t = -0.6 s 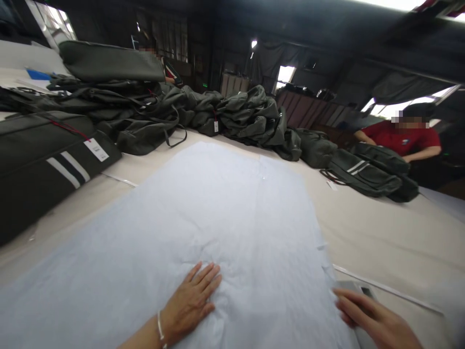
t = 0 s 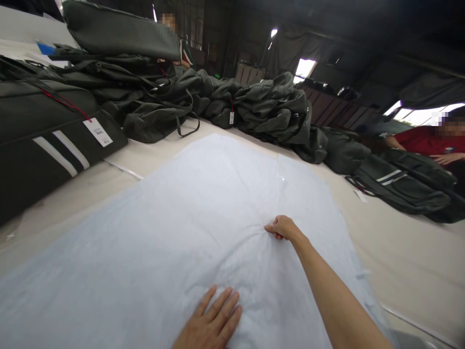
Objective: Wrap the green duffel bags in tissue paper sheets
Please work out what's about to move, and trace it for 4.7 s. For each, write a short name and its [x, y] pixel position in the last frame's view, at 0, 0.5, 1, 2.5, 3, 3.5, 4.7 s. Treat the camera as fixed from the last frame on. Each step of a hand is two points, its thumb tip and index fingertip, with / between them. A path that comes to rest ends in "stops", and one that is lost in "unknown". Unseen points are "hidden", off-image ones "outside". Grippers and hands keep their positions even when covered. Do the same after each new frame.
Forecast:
left hand: [234, 343]/[239, 312] outside/[242, 310] [252, 269]/[255, 247] outside outside outside outside
right hand: [265, 227]/[272, 230] [250, 253]/[255, 231] [255, 213]/[263, 200] outside unknown

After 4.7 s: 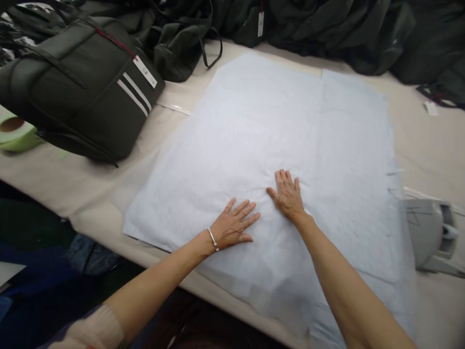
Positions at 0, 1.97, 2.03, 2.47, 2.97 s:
left hand: [254, 240]/[260, 214] [236, 280]/[248, 259] [237, 282]/[248, 260] [239, 273]/[249, 262] [238, 271]/[243, 266]

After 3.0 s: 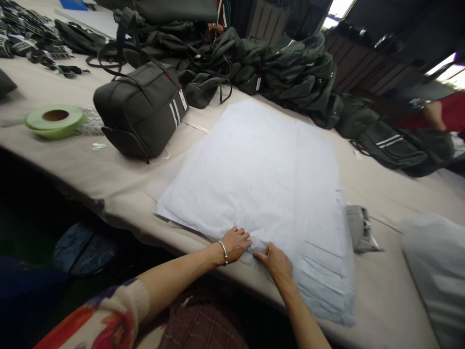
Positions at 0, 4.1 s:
green duffel bag with white stripes and tag: [142, 110] [251, 170]
left hand: [246, 247]/[249, 245] outside
right hand: [259, 253]/[268, 257] [298, 189]/[277, 184]

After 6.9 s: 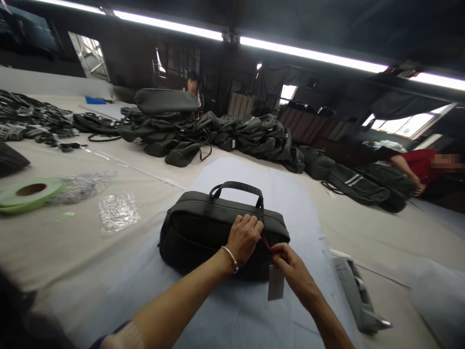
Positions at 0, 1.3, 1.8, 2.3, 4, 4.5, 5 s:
green duffel bag with white stripes and tag: [222, 236] [240, 244] [240, 244] [240, 244] [238, 239] [239, 237] [238, 244]
left hand: [261, 233]/[261, 232] [260, 234]/[251, 229] [273, 239]/[259, 221] [265, 206]/[267, 205] [177, 227]/[174, 238] [251, 244]/[255, 216] [251, 279]/[246, 278]
right hand: [273, 256]/[271, 252] [259, 238]/[255, 238] [264, 219]/[261, 212] [271, 208]/[273, 201] [266, 167]/[263, 162] [256, 179]/[252, 178] [259, 176]/[256, 171]

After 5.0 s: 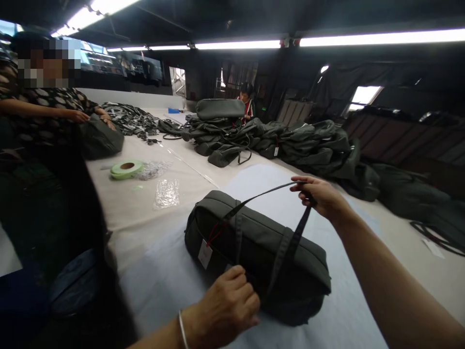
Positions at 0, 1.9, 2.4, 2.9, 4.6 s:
green duffel bag with white stripes and tag: [256, 257] [252, 251] [309, 228] [318, 217] [287, 240]
left hand: [258, 303]/[253, 299] [197, 204]/[203, 212] [222, 175]/[231, 187] [236, 162]/[244, 173] [111, 280]/[116, 282]
right hand: [294, 187]/[291, 180] [327, 273]/[321, 269] [358, 273]/[355, 271] unknown

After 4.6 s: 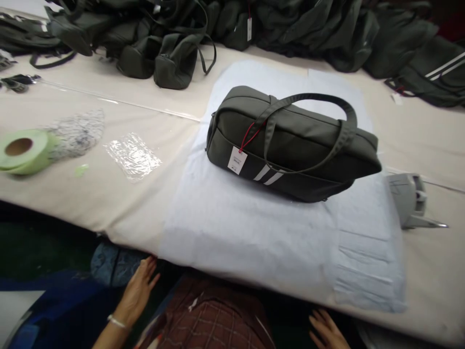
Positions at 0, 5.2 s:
white tissue paper sheet: [272, 213] [277, 123]
right hand: [314, 316]/[316, 309] [302, 97]/[301, 97]

